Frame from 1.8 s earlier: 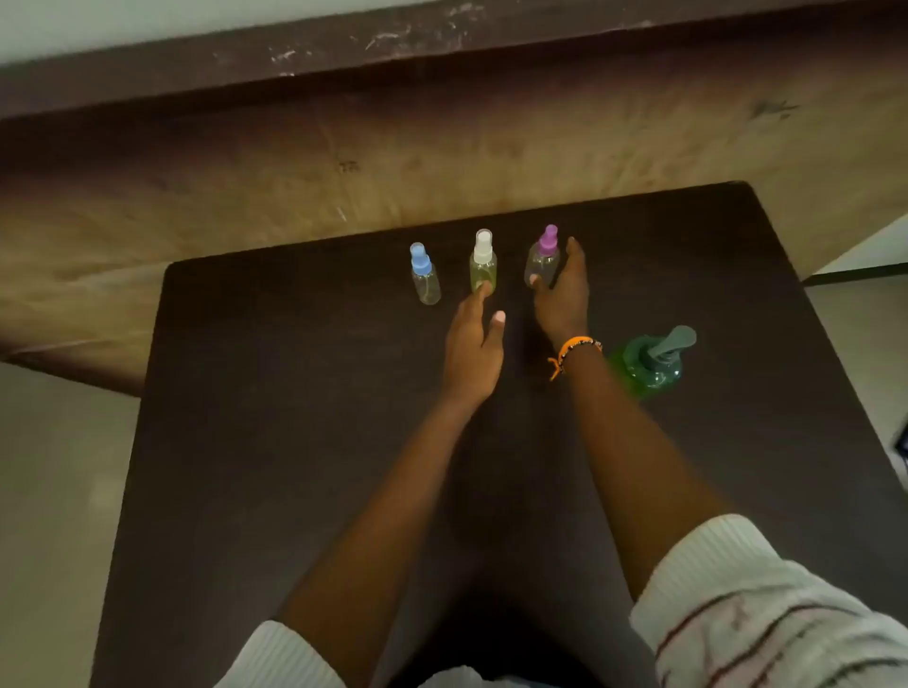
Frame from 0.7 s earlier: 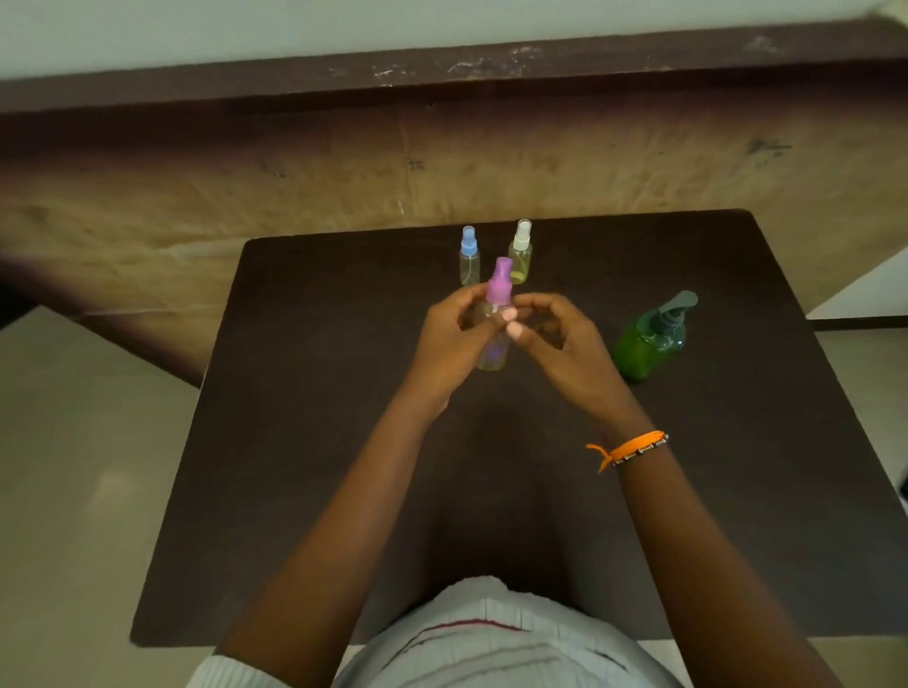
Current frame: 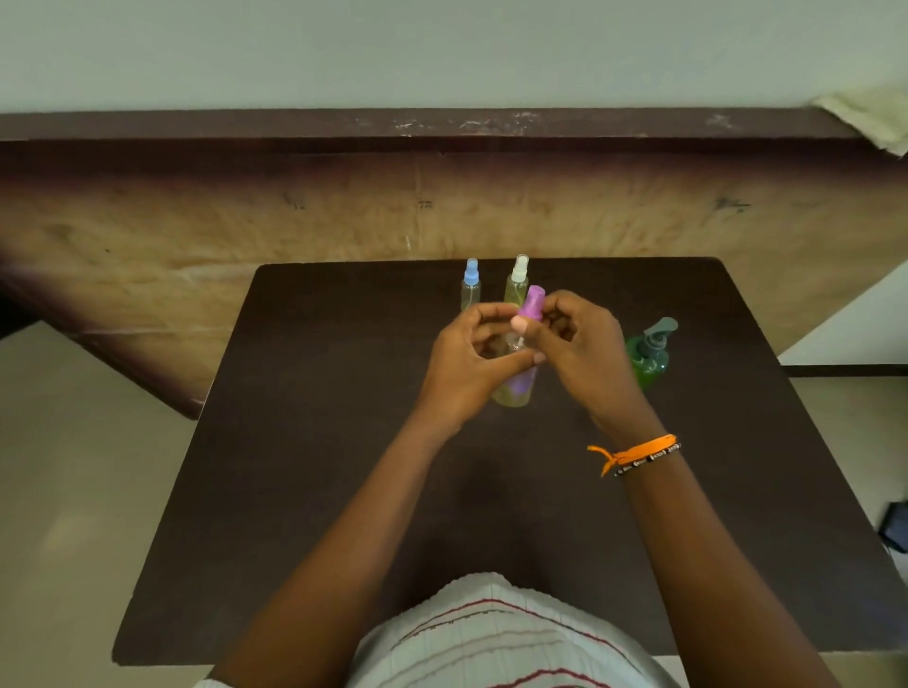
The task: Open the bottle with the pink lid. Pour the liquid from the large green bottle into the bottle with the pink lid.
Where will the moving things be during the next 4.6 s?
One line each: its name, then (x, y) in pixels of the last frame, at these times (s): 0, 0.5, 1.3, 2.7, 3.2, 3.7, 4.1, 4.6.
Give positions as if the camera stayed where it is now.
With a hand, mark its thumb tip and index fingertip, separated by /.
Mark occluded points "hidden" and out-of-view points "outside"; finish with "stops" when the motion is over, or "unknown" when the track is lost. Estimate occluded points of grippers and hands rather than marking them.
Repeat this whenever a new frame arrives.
small clear plastic bottle: (516, 369) (517, 367) (519, 370) (535, 378) (578, 406) (587, 417) (585, 412) (593, 386)
pink spray lid with tube: (531, 305) (536, 309) (534, 314) (628, 257) (644, 398) (651, 404) (648, 401) (639, 406)
left hand: (541, 357)/(516, 308) (551, 359)/(510, 299) (549, 359)/(524, 319) (558, 376)/(539, 346) (604, 409)/(590, 383) (606, 419)/(598, 396) (606, 412)/(596, 389) (617, 386)/(603, 359)
right hand: (511, 320)/(518, 320) (524, 326)/(533, 287) (534, 335)/(529, 293) (616, 277)/(623, 214) (629, 415)/(646, 393) (648, 406)/(650, 412) (643, 408)/(650, 406) (685, 309)/(661, 316)

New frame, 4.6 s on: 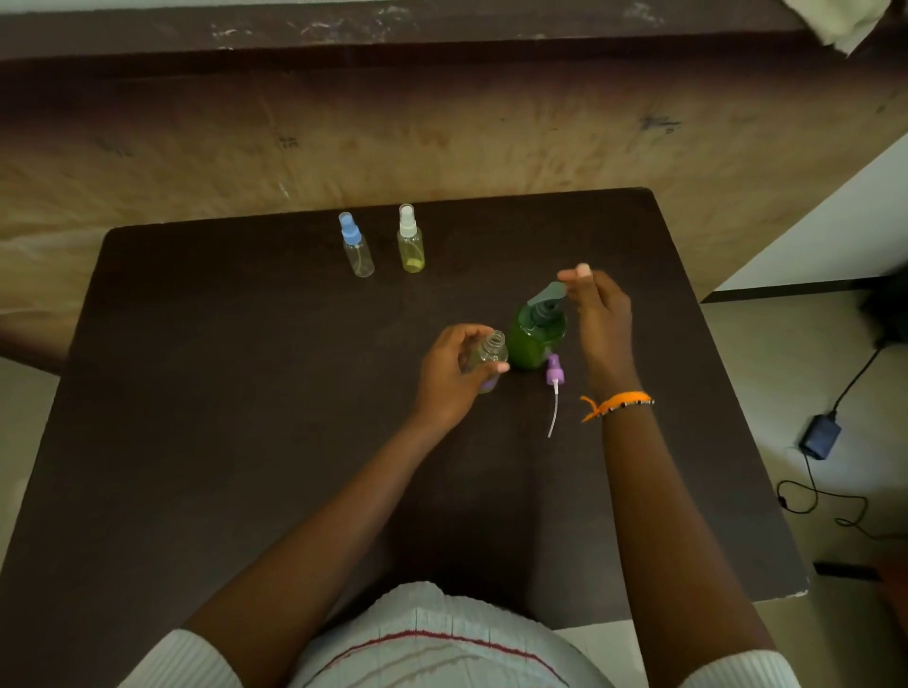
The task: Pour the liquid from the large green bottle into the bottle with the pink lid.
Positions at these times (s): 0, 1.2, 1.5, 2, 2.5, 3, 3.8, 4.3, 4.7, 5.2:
small clear plastic bottle: (488, 360) (484, 330) (488, 324) stops
large green pump bottle: (536, 332) (518, 345) (519, 346) (517, 351) (518, 353) stops
left hand: (507, 363)/(492, 333) (509, 342)/(494, 309) (515, 342)/(499, 305) (513, 336)/(492, 287) stops
right hand: (581, 269)/(557, 277) (535, 247)/(501, 288) (515, 264)/(489, 300) (530, 278)/(502, 298) (533, 270)/(506, 301) (535, 268)/(510, 301) (527, 259)/(503, 300) (531, 259)/(503, 304) (521, 254)/(497, 301) (516, 258)/(496, 302)

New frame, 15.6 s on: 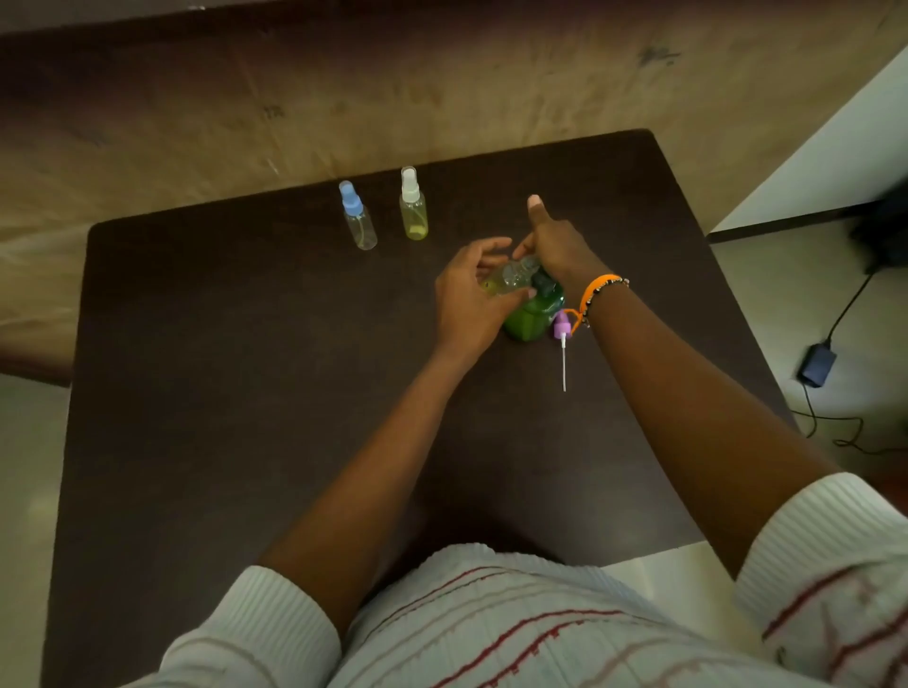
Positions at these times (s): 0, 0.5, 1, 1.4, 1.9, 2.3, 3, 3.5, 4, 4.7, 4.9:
right hand: (534, 198)/(512, 259) (530, 203)/(511, 258) (522, 205)/(508, 254) (519, 212)/(508, 256) (516, 209)/(509, 255) (529, 209)/(518, 245) (529, 215)/(509, 258) (538, 217)/(517, 258) (535, 214)/(517, 248) (528, 209)/(516, 253) (535, 212)/(514, 257)

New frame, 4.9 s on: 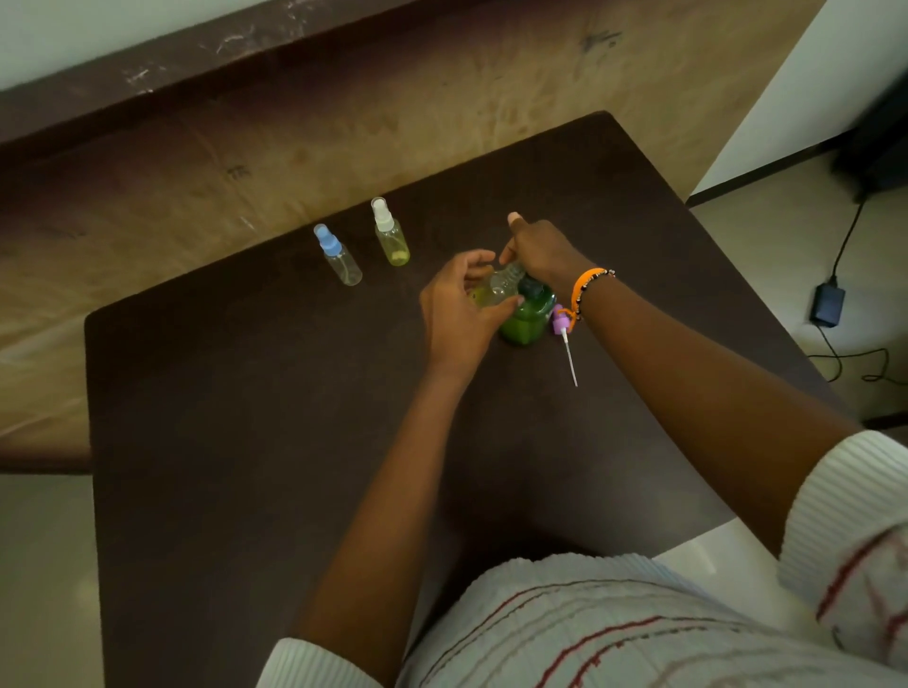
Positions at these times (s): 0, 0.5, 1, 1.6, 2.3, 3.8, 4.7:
right hand: (510, 217)/(498, 265) (509, 219)/(501, 256) (506, 226)/(495, 252) (510, 226)/(501, 250) (504, 215)/(497, 255) (508, 209)/(494, 266) (492, 206)/(492, 261)

